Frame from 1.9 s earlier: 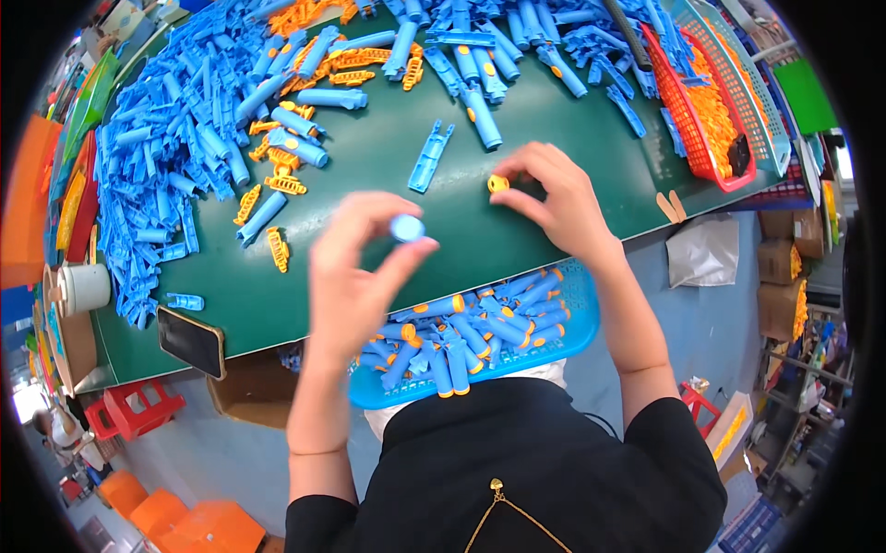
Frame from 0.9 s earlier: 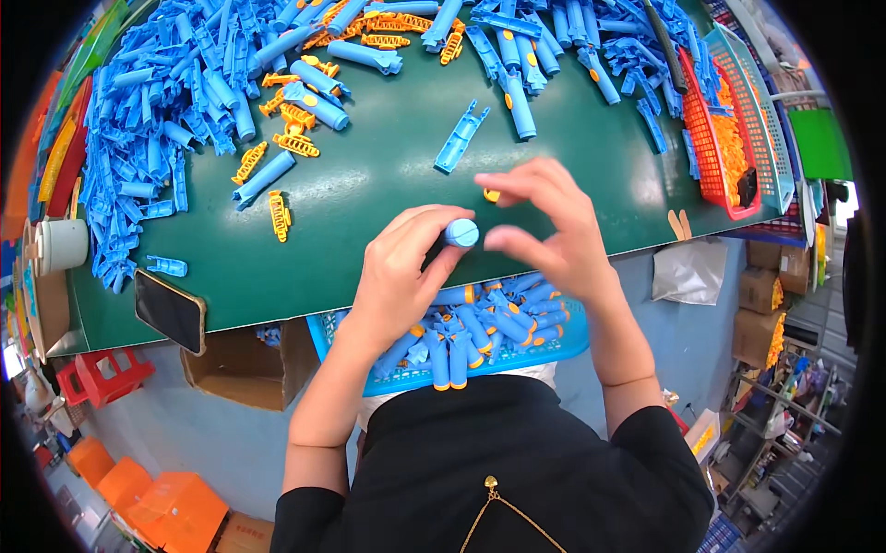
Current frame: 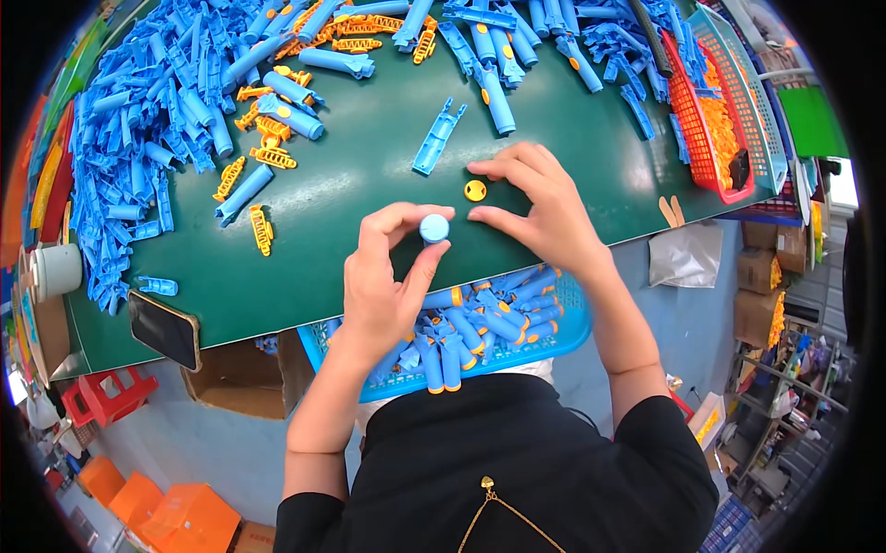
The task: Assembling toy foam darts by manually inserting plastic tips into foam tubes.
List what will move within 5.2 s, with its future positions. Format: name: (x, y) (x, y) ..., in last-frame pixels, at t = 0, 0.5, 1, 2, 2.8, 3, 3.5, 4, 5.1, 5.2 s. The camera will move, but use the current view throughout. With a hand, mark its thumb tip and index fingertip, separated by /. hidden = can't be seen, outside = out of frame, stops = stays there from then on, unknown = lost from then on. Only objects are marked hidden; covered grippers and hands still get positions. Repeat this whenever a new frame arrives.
blue tube: (433, 229) (441, 237) (442, 241) (479, 306) hidden hidden hidden hidden hidden hidden
round yellow cap: (475, 191) (453, 237) (450, 239) (470, 277) hidden hidden hidden hidden hidden hidden
blue tube: (292, 118) (292, 118) (292, 118) (292, 118) (425, 207) (430, 203) (412, 231) (421, 219) (419, 230) (419, 229)
round yellow cap: hidden hidden hidden hidden hidden hidden hidden (289, 101) (433, 227) (432, 228)
left hand: (439, 243)/(419, 208) (441, 250)/(442, 215) (454, 240)/(477, 231) (324, 162)/(336, 138) (432, 222)/(428, 193) (432, 217)/(428, 187) (422, 236)/(418, 207) (428, 230)/(420, 204) (434, 244)/(425, 214) (434, 246)/(424, 214)
right hand: (480, 214)/(476, 173) (454, 262)/(451, 219) (456, 249)/(461, 222) (485, 212)/(481, 187) (462, 42)/(459, 33) (471, 44)/(467, 37) (290, 152)/(276, 151) (304, 110)/(297, 98) (436, 243)/(442, 206) (435, 243)/(441, 208)

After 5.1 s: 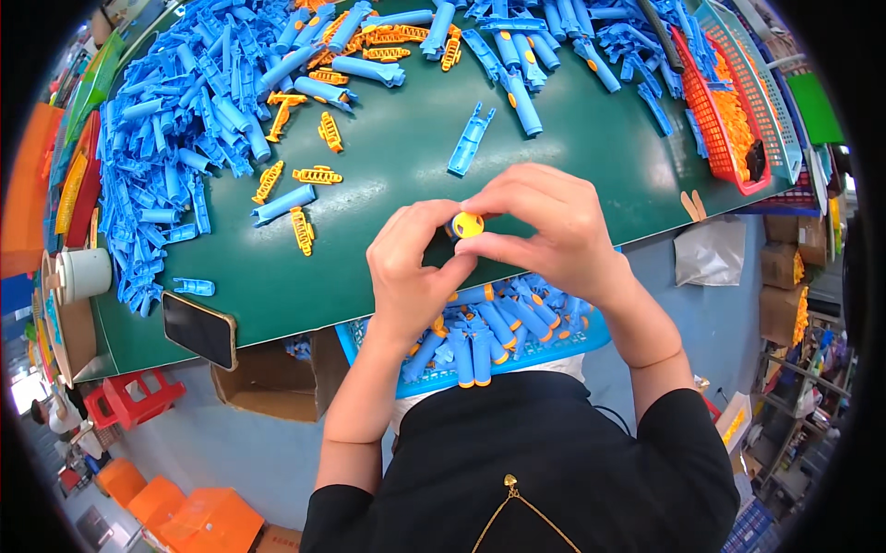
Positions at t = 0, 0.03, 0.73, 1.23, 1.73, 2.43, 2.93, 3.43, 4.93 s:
blue tube: (454, 228) (453, 228) (474, 275) (489, 312) hidden hidden hidden hidden hidden
round yellow cap: (468, 224) (467, 225) (463, 221) (502, 315) hidden hidden hidden hidden hidden
blue tube: (324, 91) (324, 91) (324, 91) (324, 91) (340, 96) (432, 233) (468, 212) (478, 233) (474, 247)
left hand: (468, 242)/(458, 213) (468, 244)/(458, 213) (456, 214)/(481, 227) (506, 302)/(494, 287) (316, 99)/(333, 80) (436, 244)/(427, 224) (446, 241)/(460, 199) (480, 247)/(480, 211) (497, 252)/(466, 232)
right hand: (471, 239)/(476, 204) (470, 240)/(475, 205) (465, 240)/(479, 216) (540, 126)/(538, 117) (520, 48)/(516, 41) (705, 107)/(705, 101) (718, 98)/(720, 99) (417, 112)/(415, 101) (464, 156)/(462, 132)

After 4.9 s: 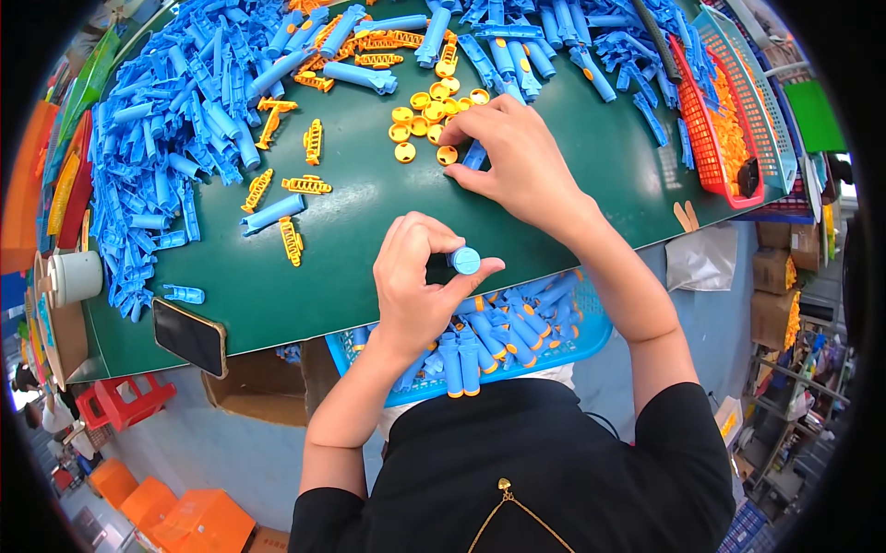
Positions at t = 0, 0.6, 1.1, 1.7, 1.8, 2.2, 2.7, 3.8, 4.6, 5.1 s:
round yellow cap: (447, 155) (469, 264) (470, 266) (470, 266) (470, 264) (465, 262) (478, 261) hidden hidden hidden
blue tube: (520, 114) (520, 114) (520, 114) (520, 114) (520, 114) (520, 114) hidden (507, 216) (496, 219) (479, 259)
round yellow cap: hidden (504, 123) (504, 123) (504, 123) (504, 123) (504, 123) (502, 117) (564, 198) (517, 218) (512, 220)
left hand: (487, 264)/(456, 245) (474, 268)/(476, 245) (465, 279)/(485, 251) (462, 265)/(482, 250) (466, 266)/(482, 253) (458, 258)/(479, 252) (497, 264)/(486, 257) (496, 231)/(507, 200) (497, 240)/(505, 203) (504, 222)/(521, 212)
right hand: (455, 166)/(454, 142) (470, 277)/(459, 238) (471, 280)/(467, 256) (469, 285)/(459, 255) (470, 285)/(459, 255) (466, 276)/(460, 249) (512, 125)/(505, 108) (546, 218)/(560, 186) (509, 241)/(508, 202) (508, 241)/(505, 207)

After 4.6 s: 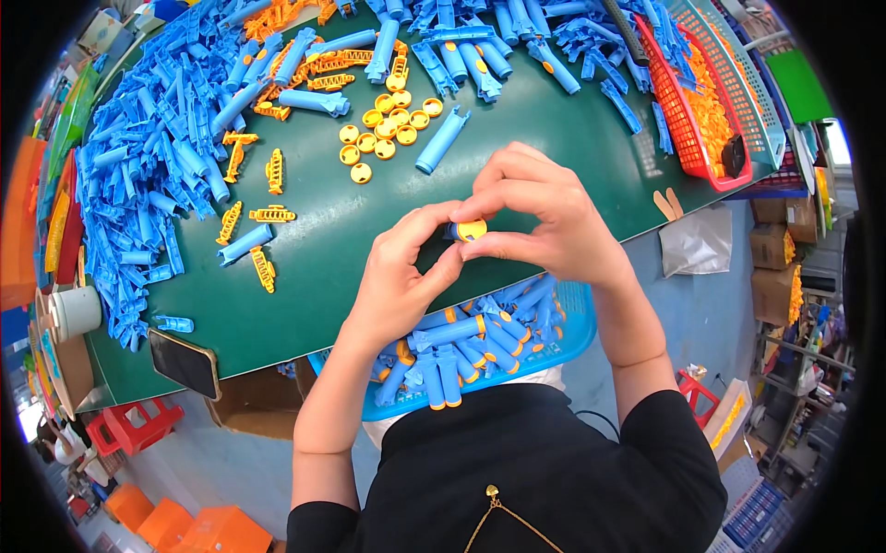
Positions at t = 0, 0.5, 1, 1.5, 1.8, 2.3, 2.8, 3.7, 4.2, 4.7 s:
blue tube: (454, 231) (438, 274) (422, 317) (406, 359) hidden hidden hidden hidden hidden hidden
round yellow cap: (471, 229) (469, 231) (467, 228) (439, 366) hidden hidden hidden hidden hidden hidden
blue tube: (314, 101) (314, 101) (314, 101) (314, 101) (315, 103) (388, 248) (450, 258) (439, 263) (448, 276) (496, 364)
round yellow cap: (432, 106) (432, 106) (432, 106) (433, 101) (419, 85) (433, 103) (475, 205) (443, 274) (452, 284) hidden
left hand: (460, 251)/(465, 212) (459, 235)/(483, 220) (465, 228)/(484, 219) (424, 269)/(422, 236) (286, 103)/(297, 88) (399, 258)/(374, 236) (459, 269)/(445, 247) (428, 276)/(456, 244) (444, 274)/(462, 281) (411, 106)/(400, 108)
right hand: (468, 253)/(461, 214) (467, 253)/(459, 219) (468, 254)/(458, 209) (445, 116)/(444, 102) (430, 108)/(437, 99) (442, 122)/(444, 115) (491, 200)/(491, 184) (460, 289)/(452, 254) (464, 280)/(453, 250) (441, 85)/(459, 69)

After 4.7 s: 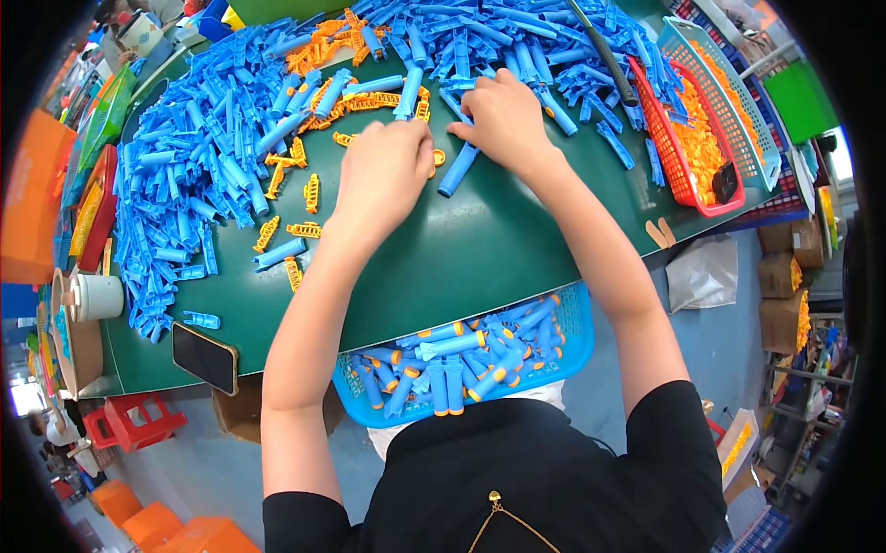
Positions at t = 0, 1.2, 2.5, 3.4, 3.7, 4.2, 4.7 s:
blue tube: (408, 94) (444, 267) hidden (399, 410) stops
round yellow cap: hidden (463, 268) (442, 259) (419, 407) stops
blue tube: (331, 93) (331, 93) (331, 93) (324, 125) (391, 262) (408, 277) (407, 274)
round yellow cap: hidden hidden hidden (430, 136) (422, 135) (406, 273) (410, 269)
left hand: (429, 146)/(420, 147) (444, 280)/(438, 256) (426, 258)/(464, 255) (331, 131)/(314, 120) (406, 270)/(386, 251) (420, 284)/(404, 262) (395, 294)/(430, 264)
right hand: (456, 128)/(472, 114) (451, 284)/(451, 256) (434, 252)/(413, 253) (437, 147)/(435, 137) (429, 150)/(429, 131) (404, 295)/(412, 260) (404, 295)/(414, 260)

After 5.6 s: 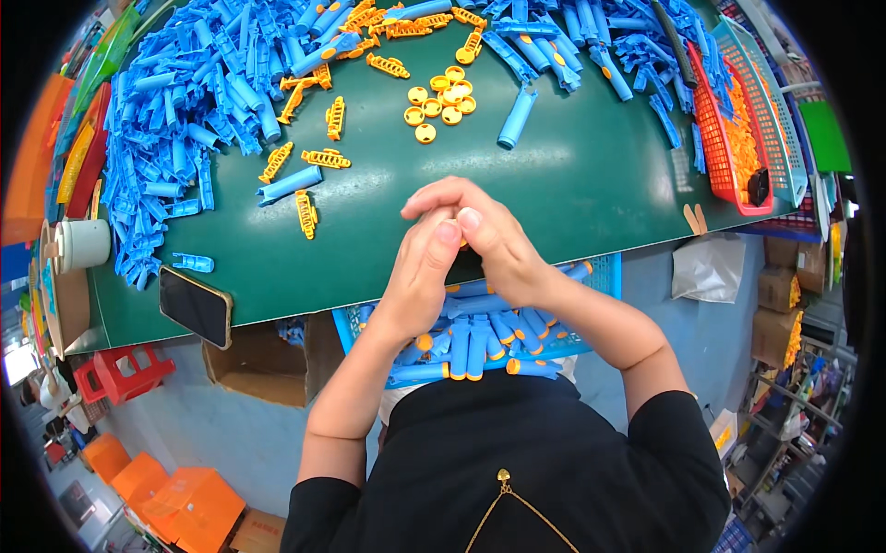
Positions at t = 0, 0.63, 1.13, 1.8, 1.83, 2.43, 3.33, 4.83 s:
round yellow cap: (461, 232) (457, 233) (462, 238) (474, 276) (489, 288) hidden hidden hidden
blue tube: (421, 8) (421, 8) (421, 8) (421, 8) (421, 8) (425, 10) (443, 222) (476, 252)
round yellow cap: hidden hidden hidden hidden hidden (444, 164) (456, 218) (487, 250)
left hand: (449, 221)/(483, 217) (408, 228)/(485, 213) (449, 221)/(480, 220) (452, 240)/(469, 254) (477, 266)/(482, 264) (409, 7)/outside (445, 237)/(442, 205) (477, 239)/(487, 229)
right hand: (464, 214)/(420, 203) (439, 261)/(430, 229) (465, 212)/(412, 207) (508, 136)/(475, 134) (510, 129)/(484, 125) (452, 171)/(448, 160) (458, 235)/(449, 200) (465, 132)/(447, 126)

